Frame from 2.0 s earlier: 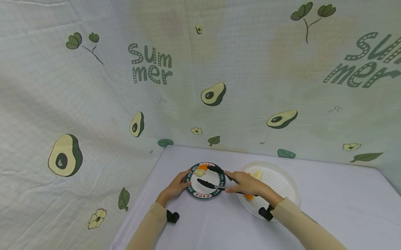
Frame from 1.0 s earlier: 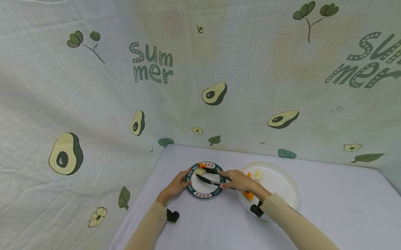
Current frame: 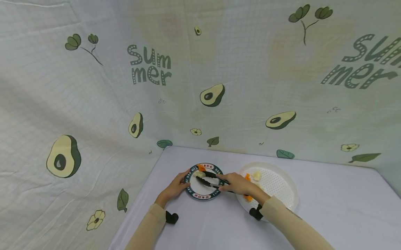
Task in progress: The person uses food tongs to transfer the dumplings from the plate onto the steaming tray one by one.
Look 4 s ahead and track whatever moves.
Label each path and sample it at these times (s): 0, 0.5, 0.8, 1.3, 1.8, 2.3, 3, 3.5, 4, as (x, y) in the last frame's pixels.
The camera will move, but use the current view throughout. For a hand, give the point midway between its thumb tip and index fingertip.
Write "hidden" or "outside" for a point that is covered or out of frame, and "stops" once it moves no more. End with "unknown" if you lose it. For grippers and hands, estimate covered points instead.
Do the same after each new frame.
black and steel food tongs: (223, 183) (226, 183) (232, 184) (252, 187) (276, 193) (290, 197) (296, 198) (296, 197) (291, 191)
pale white dumpling: (200, 174) (204, 173) (209, 173) (228, 172) (250, 175) (263, 179) (270, 181) stops
right hand: (218, 185) (225, 184) (232, 186) (255, 189) (277, 196) (293, 200) (299, 200) (298, 199) (294, 192)

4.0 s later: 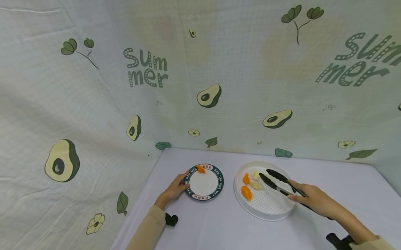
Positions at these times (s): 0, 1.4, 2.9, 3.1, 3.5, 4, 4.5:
black and steel food tongs: (289, 189) (243, 179) (216, 181) (217, 181) (218, 181) (225, 181) (236, 184)
orange dumpling: (200, 169) (200, 169) (200, 169) (200, 169) (202, 169) (207, 167) (215, 171)
right hand: (292, 190) (241, 178) (216, 182) (216, 183) (217, 183) (226, 183) (238, 187)

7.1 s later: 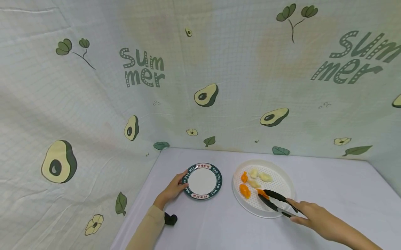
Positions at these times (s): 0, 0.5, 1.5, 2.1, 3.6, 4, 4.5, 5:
black and steel food tongs: (289, 208) (288, 202) (250, 195) (222, 194) (215, 194) (215, 194) (215, 195) (216, 198)
right hand: (293, 212) (293, 205) (253, 195) (224, 194) (216, 195) (217, 198) (217, 200) (219, 194)

